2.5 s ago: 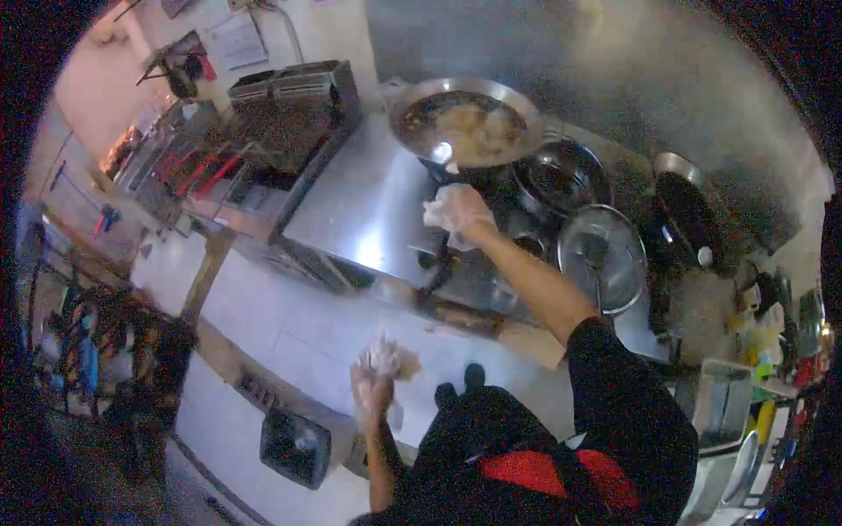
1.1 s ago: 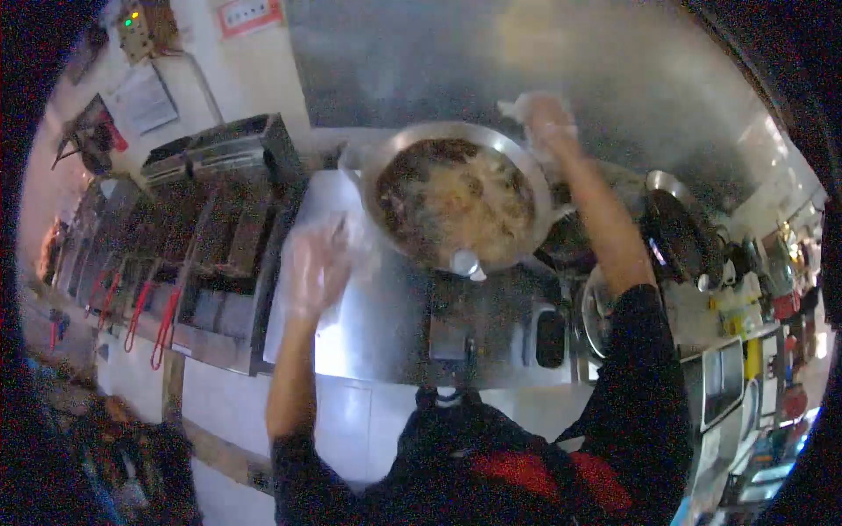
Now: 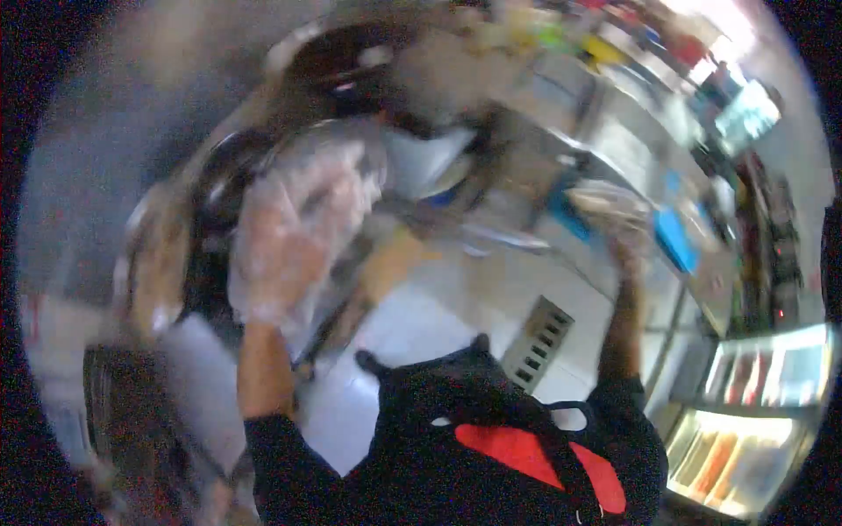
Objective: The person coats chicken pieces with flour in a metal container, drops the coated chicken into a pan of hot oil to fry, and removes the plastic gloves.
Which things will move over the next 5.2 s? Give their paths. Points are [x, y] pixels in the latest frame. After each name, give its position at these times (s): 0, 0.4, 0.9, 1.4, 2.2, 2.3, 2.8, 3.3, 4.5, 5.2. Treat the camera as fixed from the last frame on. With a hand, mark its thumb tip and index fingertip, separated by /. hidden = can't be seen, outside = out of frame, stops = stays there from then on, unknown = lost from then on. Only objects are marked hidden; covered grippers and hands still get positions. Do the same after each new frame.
floured chicken piece: hidden hidden hidden hidden [609, 164] [612, 150] [640, 163] [626, 147] [292, 467] [117, 314]
floured chicken piece: hidden hidden hidden hidden [633, 185] [650, 183] [652, 173] [637, 157] [175, 222] hidden
left hand: [345, 202]/[352, 183] [677, 202]/[663, 203] [629, 159]/[620, 150] [611, 179]/[603, 160] [608, 156]/[604, 155] [615, 145]/[613, 145] [637, 149]/[635, 149] [620, 141]/[614, 137] [298, 483]/[303, 475] [107, 319]/[105, 315]
right hand: [606, 209]/[603, 197] [643, 281]/[646, 264] [676, 197]/[673, 194] [627, 187]/[628, 188] [636, 182]/[635, 184] [645, 176]/[643, 177] [654, 172]/[651, 170] [645, 162]/[641, 154] [162, 214]/[164, 210] [262, 114]/[272, 98]

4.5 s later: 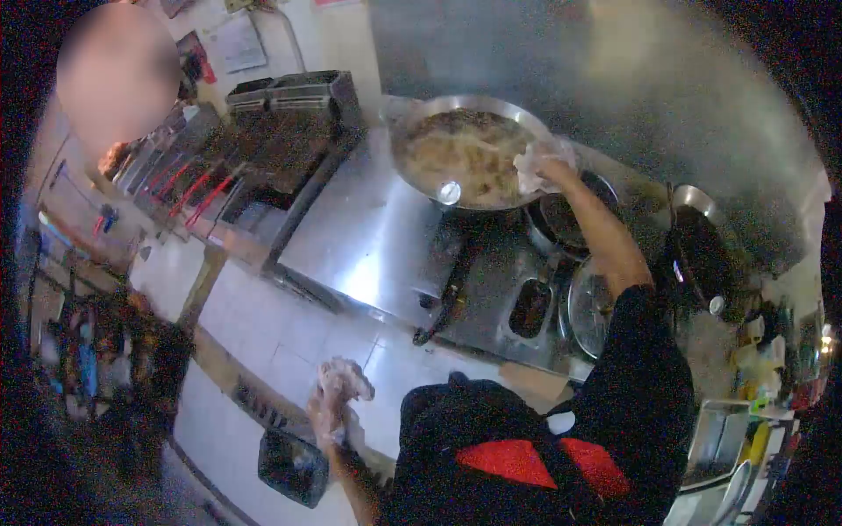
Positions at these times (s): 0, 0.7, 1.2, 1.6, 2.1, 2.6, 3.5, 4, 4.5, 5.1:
floured chicken piece: [347, 379] [420, 127] hidden hidden hidden hidden hidden hidden hidden hidden
floured chicken piece: hidden hidden hidden hidden hidden hidden [660, 518] [673, 522] outside [520, 505]
floured chicken piece: hidden hidden hidden hidden hidden hidden outside outside outside [679, 472]
left hand: [334, 390]/[341, 389] [410, 115]/[410, 108] [470, 83]/[469, 74] [679, 288]/[676, 275] outside outside/[667, 524] [666, 519]/[663, 509] outside/[673, 525] outside [516, 510]/[517, 501]
right hand: [533, 155]/[534, 152] [688, 303]/[698, 304] [637, 490]/[647, 489] outside outside outside outside outside outside [677, 476]/[685, 461]

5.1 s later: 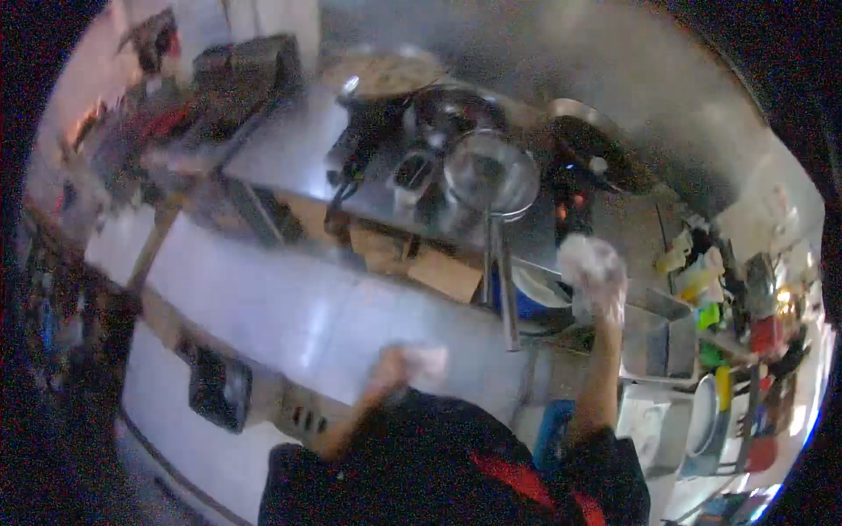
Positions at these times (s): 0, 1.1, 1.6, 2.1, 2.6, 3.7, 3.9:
floured chicken piece: [424, 362] [235, 175] [343, 51] hidden hidden hidden hidden
floured chicken piece: [580, 259] [393, 92] hidden hidden hidden hidden hidden
left hand: [420, 367]/[420, 358] [218, 174]/[218, 176] [339, 40]/[342, 38] [392, 41]/[391, 40] [463, 88]/[475, 93] [601, 441]/[607, 431] [612, 446]/[617, 435]
right hand: [577, 258]/[585, 251] [409, 65]/[411, 65] [493, 122]/[506, 118] [409, 323]/[434, 316] [433, 450]/[452, 462] [567, 515]/[572, 515] [619, 470]/[621, 471]

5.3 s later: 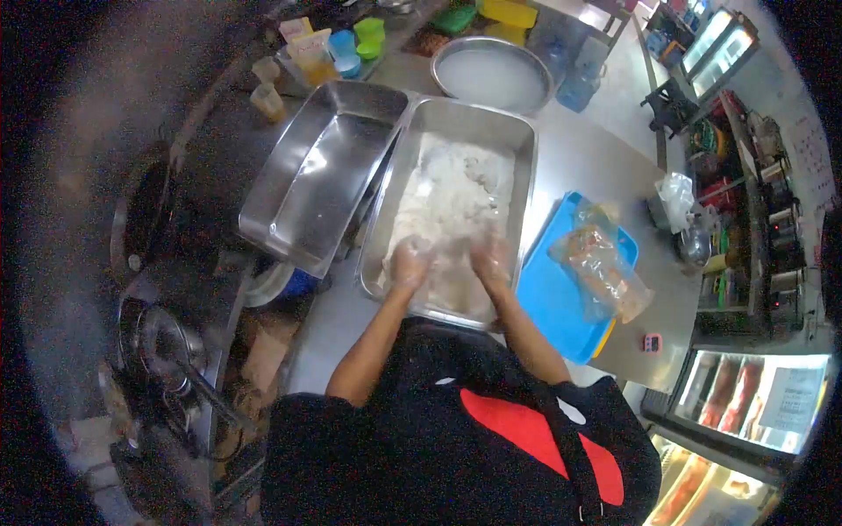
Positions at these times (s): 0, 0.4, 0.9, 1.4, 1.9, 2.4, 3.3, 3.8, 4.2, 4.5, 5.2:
floured chicken piece: [420, 247] [428, 252] [392, 277] [250, 486] outside outside [128, 479] [131, 446] hidden hidden hidden
floured chicken piece: [482, 245] [459, 248] [457, 249] [246, 385] [136, 457] [103, 378] hidden hidden hidden hidden hidden
left hand: [437, 249]/[427, 249] [431, 249]/[423, 249] [391, 273]/[391, 264] [252, 496]/[239, 480] outside outside [130, 483]/[122, 477] [125, 442]/[125, 437] [108, 445]/[106, 439] [134, 485]/[134, 479] [315, 468]/[322, 459]
right hand: [463, 245]/[469, 230] [451, 252]/[455, 230] [456, 246]/[458, 232] [239, 384]/[233, 366] [127, 457]/[125, 451] [98, 384]/[95, 375] [94, 429]/[91, 422] [166, 438]/[160, 428] [164, 456]/[161, 449] [178, 462]/[177, 454] [354, 502]/[351, 490]

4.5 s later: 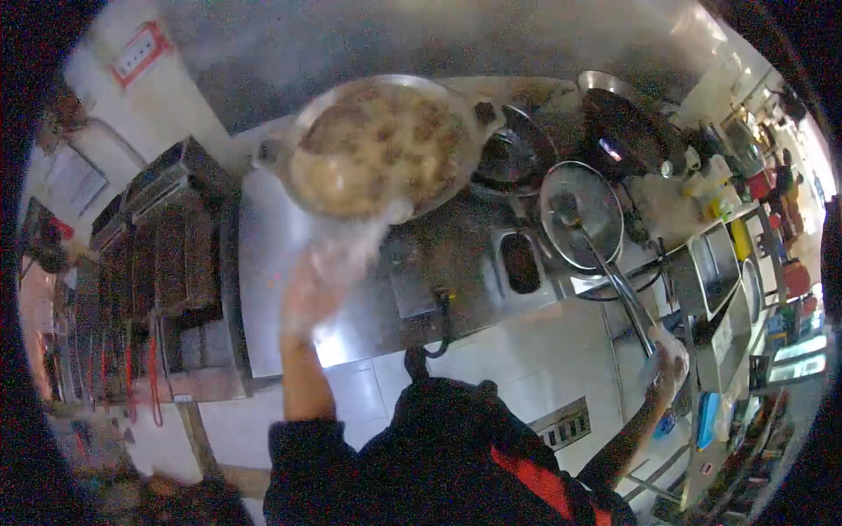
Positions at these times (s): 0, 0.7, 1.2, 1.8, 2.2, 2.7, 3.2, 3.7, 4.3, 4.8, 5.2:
floured chicken piece: hidden hidden hidden hidden hidden [708, 373] [725, 364] [730, 369] [732, 368] [731, 362] [744, 350]
left hand: [343, 265]/[358, 255] [677, 417]/[670, 415] [740, 393]/[733, 394] [730, 366]/[723, 363] [689, 357]/[684, 349] [687, 369]/[683, 363] [716, 348]/[712, 348] [707, 362]/[707, 351] [721, 353]/[719, 344] [722, 357]/[721, 355] [706, 370]/[706, 357]
right hand: [665, 352]/[663, 342] [695, 443]/[691, 436] [717, 422]/[718, 422] [718, 366]/[720, 364] [699, 374]/[695, 375] [709, 381]/[704, 371] [728, 365]/[724, 364] [730, 369]/[729, 367] [730, 371]/[733, 368] [732, 365]/[732, 364] [748, 352]/[749, 346]

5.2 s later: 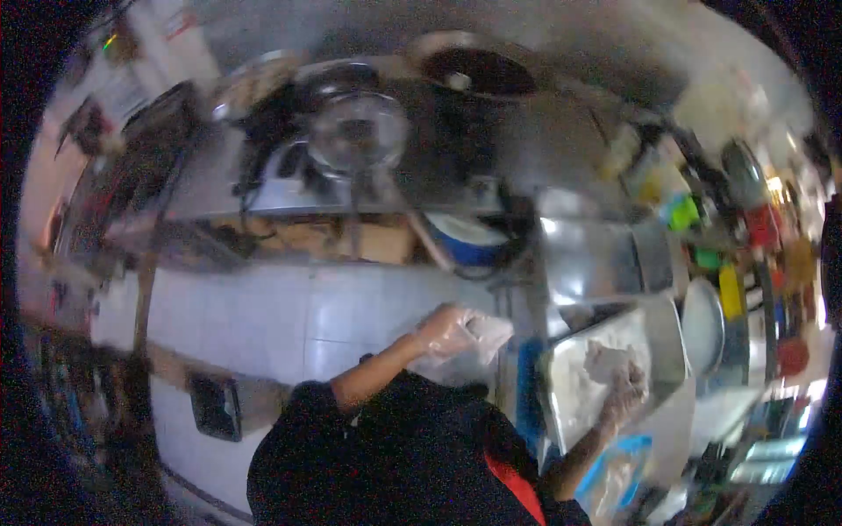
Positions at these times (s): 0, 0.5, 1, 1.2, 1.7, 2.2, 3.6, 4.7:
floured chicken piece: [491, 335] [234, 331] [204, 292] [190, 268] [173, 247] [152, 135] hidden hidden
floured chicken piece: [609, 363] [331, 141] [230, 71] [225, 71] [220, 95] hidden hidden hidden
left hand: [473, 341]/[481, 323] [230, 337]/[227, 326] [202, 301]/[197, 297] [189, 275]/[185, 273] [171, 251]/[170, 249] [148, 144]/[149, 135] [262, 236]/[265, 241] [586, 368]/[589, 361]
right hand: [617, 368]/[626, 360] [337, 125]/[345, 112] [223, 60]/[230, 54] [218, 61]/[223, 56] [216, 85]/[223, 81] [236, 27]/[244, 17] [329, 415]/[346, 412] [597, 416]/[603, 414]

